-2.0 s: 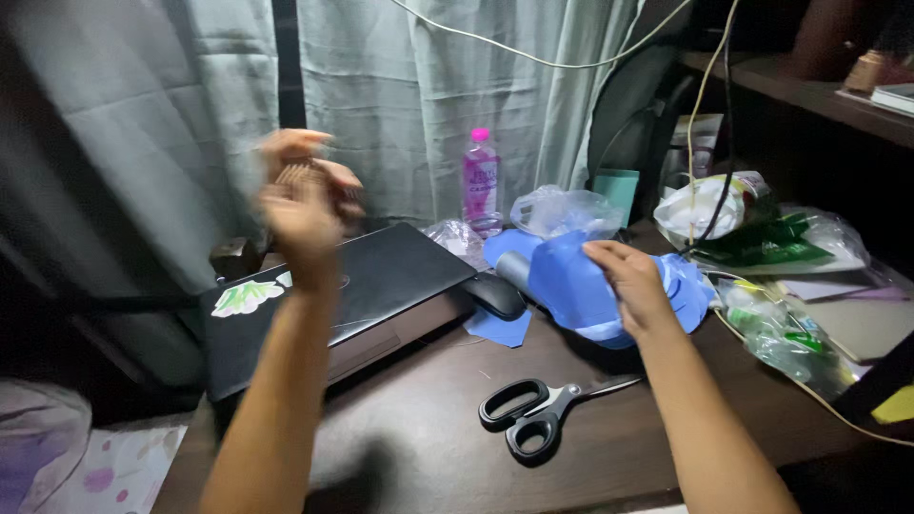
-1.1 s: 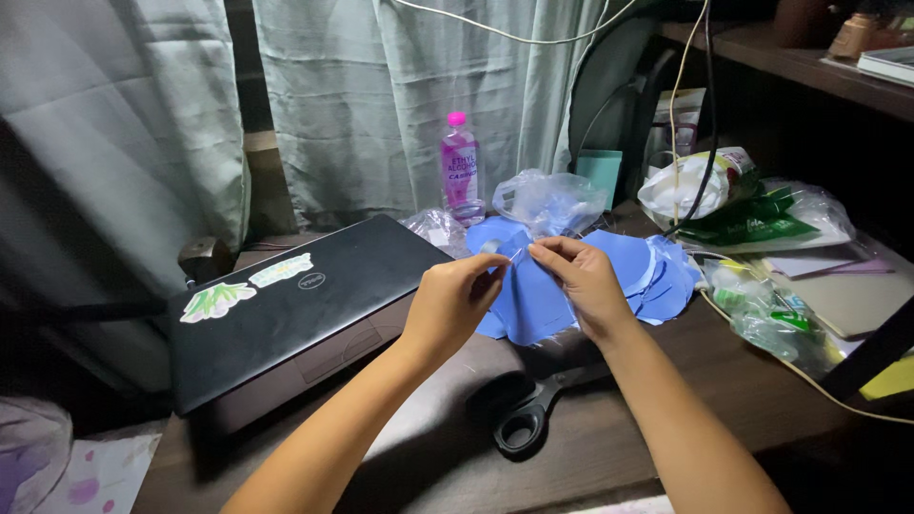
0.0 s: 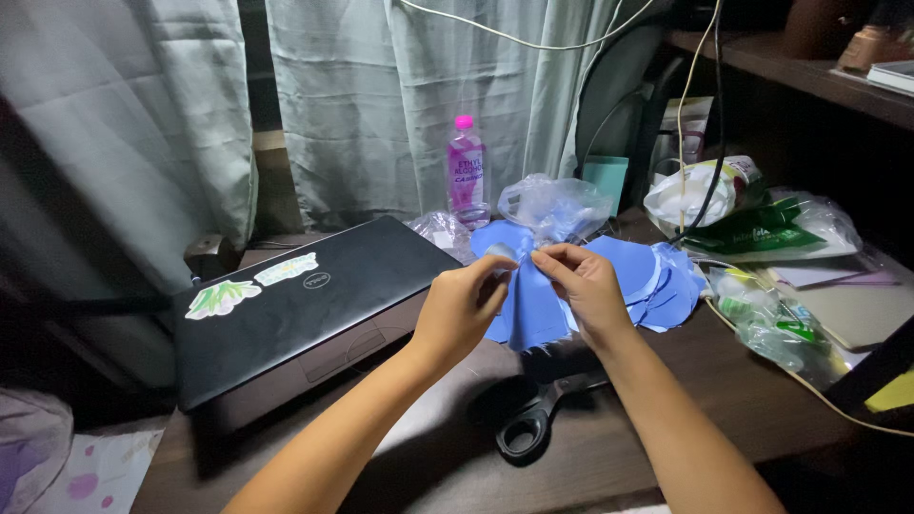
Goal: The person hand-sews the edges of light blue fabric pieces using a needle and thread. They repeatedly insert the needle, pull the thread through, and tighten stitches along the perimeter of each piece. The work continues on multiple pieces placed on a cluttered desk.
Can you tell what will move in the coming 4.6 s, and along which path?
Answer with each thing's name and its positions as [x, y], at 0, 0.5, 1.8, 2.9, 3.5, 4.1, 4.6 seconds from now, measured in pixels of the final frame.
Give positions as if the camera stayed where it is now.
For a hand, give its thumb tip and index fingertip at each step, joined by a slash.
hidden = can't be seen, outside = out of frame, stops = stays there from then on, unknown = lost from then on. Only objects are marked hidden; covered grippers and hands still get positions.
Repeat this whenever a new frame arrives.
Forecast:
light blue fabric piece: [531, 306] [539, 306] [533, 308] [530, 328] [523, 358] [521, 362] [529, 366]
sewing needle with thread: [520, 261] [520, 265] [516, 260] [597, 245] [803, 238] [523, 285] [517, 287]
left hand: [511, 283]/[514, 264] [514, 280]/[511, 273] [511, 271]/[516, 247] [523, 294]/[514, 294] [532, 320]/[520, 310] [518, 263]/[539, 246] [485, 266]/[526, 237]
right hand: [538, 259]/[532, 257] [537, 260]/[535, 258] [530, 269]/[521, 274] [643, 225]/[638, 226] [866, 208]/[854, 213] [531, 293]/[523, 293] [526, 290]/[525, 293]

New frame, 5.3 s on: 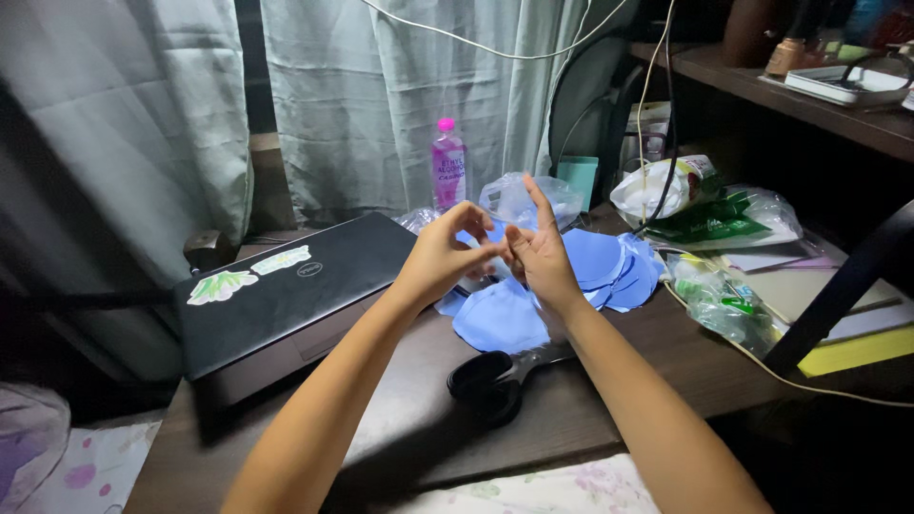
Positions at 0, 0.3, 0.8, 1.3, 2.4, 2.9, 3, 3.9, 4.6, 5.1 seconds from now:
light blue fabric piece: [500, 318] [500, 318] [522, 313] [535, 309] [525, 313] [511, 321] [511, 321] [557, 307] [538, 322] [546, 319]
sewing needle with thread: [506, 243] [504, 219] [292, 165] [275, 140] [234, 94] [144, 88] [134, 90] [83, 152] [74, 138] [103, 145]
left hand: [502, 246]/[492, 230] [495, 223]/[499, 222] [263, 146]/[282, 151] [255, 140]/[271, 141] [243, 104]/[263, 97] [167, 103]/[191, 96] [159, 105]/[179, 98] [85, 155]/[97, 148] [80, 139]/[89, 129] [113, 150]/[133, 145]
right hand: [506, 233]/[528, 180] [503, 222]/[493, 188] [518, 260]/[513, 262] [528, 263]/[517, 260] [493, 318]/[469, 284] [517, 306]/[487, 241] [514, 315]/[486, 245] [572, 304]/[536, 246] [537, 299]/[510, 286] [545, 284]/[538, 277]

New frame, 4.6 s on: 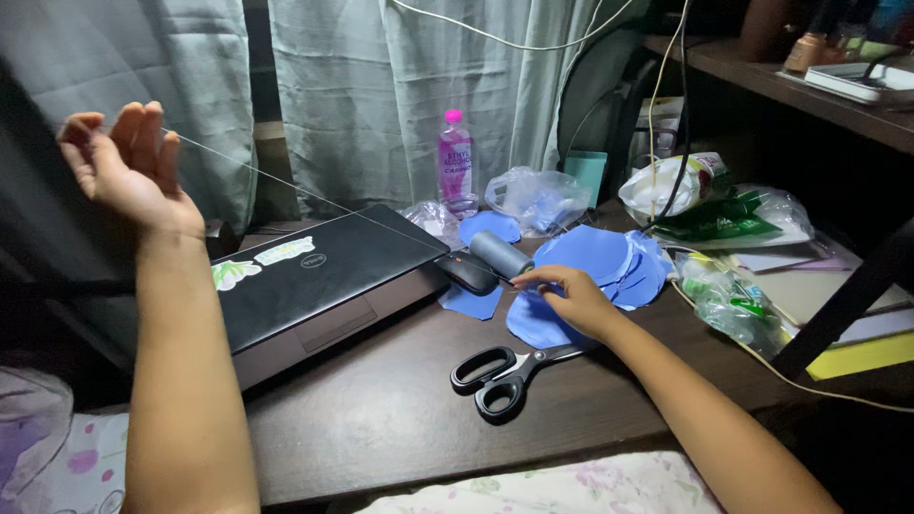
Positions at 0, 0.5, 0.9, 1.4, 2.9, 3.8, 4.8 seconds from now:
light blue fabric piece: [544, 318] [553, 315] [553, 314] [557, 313] [516, 314] stops
sewing needle with thread: [79, 126] [108, 134] [41, 152] hidden [490, 254] [506, 278] [500, 267]
left hand: [84, 127]/[93, 117] [118, 138]/[138, 134] [36, 156]/[56, 147] outside [488, 250]/[493, 259] [498, 264]/[505, 275] [487, 256]/[491, 262]
right hand: [544, 296]/[517, 282] [552, 280]/[545, 273] [551, 280]/[554, 274] [559, 273]/[563, 268] [520, 269]/[523, 266] [517, 273]/[521, 270] [517, 278]/[518, 275]

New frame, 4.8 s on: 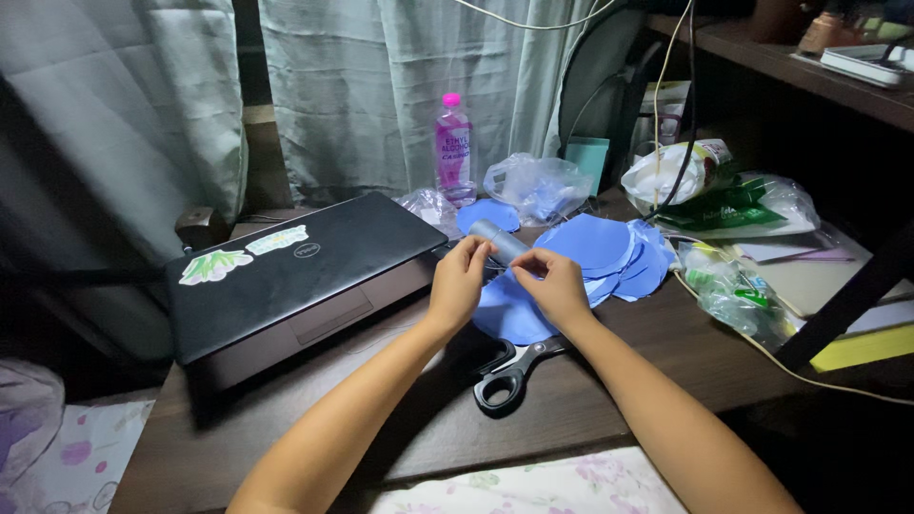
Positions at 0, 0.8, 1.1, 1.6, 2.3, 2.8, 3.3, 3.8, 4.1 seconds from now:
left hand: [484, 247]/[488, 253] [494, 247]/[501, 251] [497, 259]/[497, 255] [498, 267]/[497, 260] [499, 269]/[497, 263] [499, 266]/[501, 270] stops

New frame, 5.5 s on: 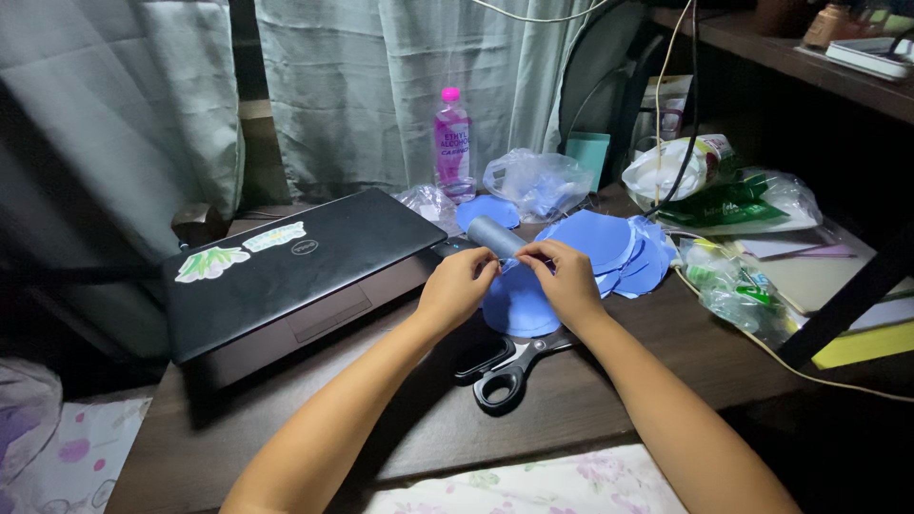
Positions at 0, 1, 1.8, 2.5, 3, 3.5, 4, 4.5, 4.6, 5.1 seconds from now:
sewing needle with thread: [503, 261] [504, 263] [500, 261] [503, 261] [500, 261] [498, 262] [504, 265] [499, 260] [505, 260] [484, 243]
left hand: [496, 265]/[494, 266] [502, 257]/[499, 271] [493, 259]/[493, 270] [499, 259]/[491, 270] [496, 257]/[489, 270] [493, 256]/[479, 264] [505, 265]/[488, 274] [494, 248]/[495, 259] [509, 257]/[493, 269] [480, 236]/[487, 241]
right hand: [523, 259]/[521, 253] [510, 271]/[509, 264] stops

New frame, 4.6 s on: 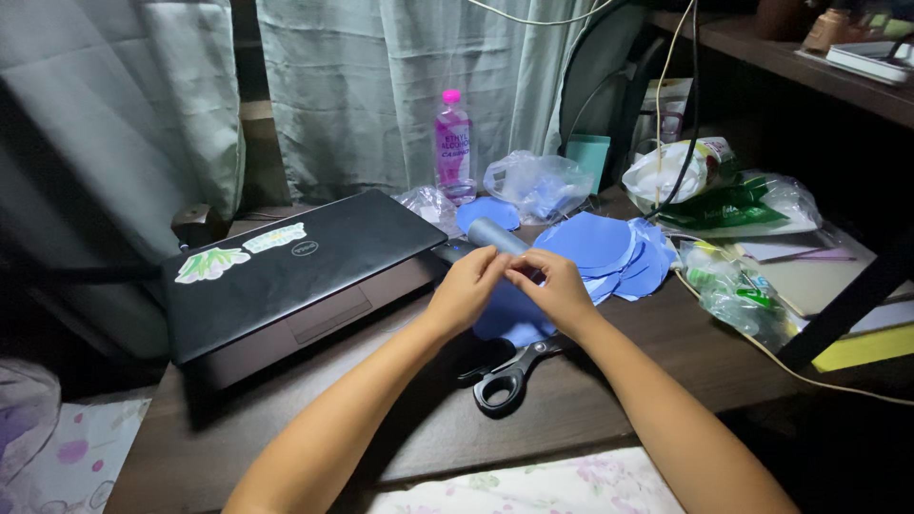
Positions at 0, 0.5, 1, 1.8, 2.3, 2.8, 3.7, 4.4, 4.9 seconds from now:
light blue fabric piece: [510, 311] [511, 305] [527, 301] [524, 308] [527, 310] [527, 308] [527, 307] [533, 304] [538, 297]
sewing needle with thread: [506, 261] [485, 245] [436, 223] hidden hidden outside [2, 79] outside [6, 93]
left hand: [510, 259]/[494, 271] [481, 237]/[488, 243] [430, 223]/[412, 252] outside outside outside outside/[45, 56] outside/[35, 64] [17, 82]/[77, 92]
right hand: [510, 276]/[508, 269] [512, 273]/[509, 265] [537, 260]/[530, 253] [533, 278]/[531, 268] [528, 279]/[528, 270] [534, 270]/[535, 266] [536, 273]/[538, 270] [544, 273]/[541, 267] [545, 268]/[539, 254]

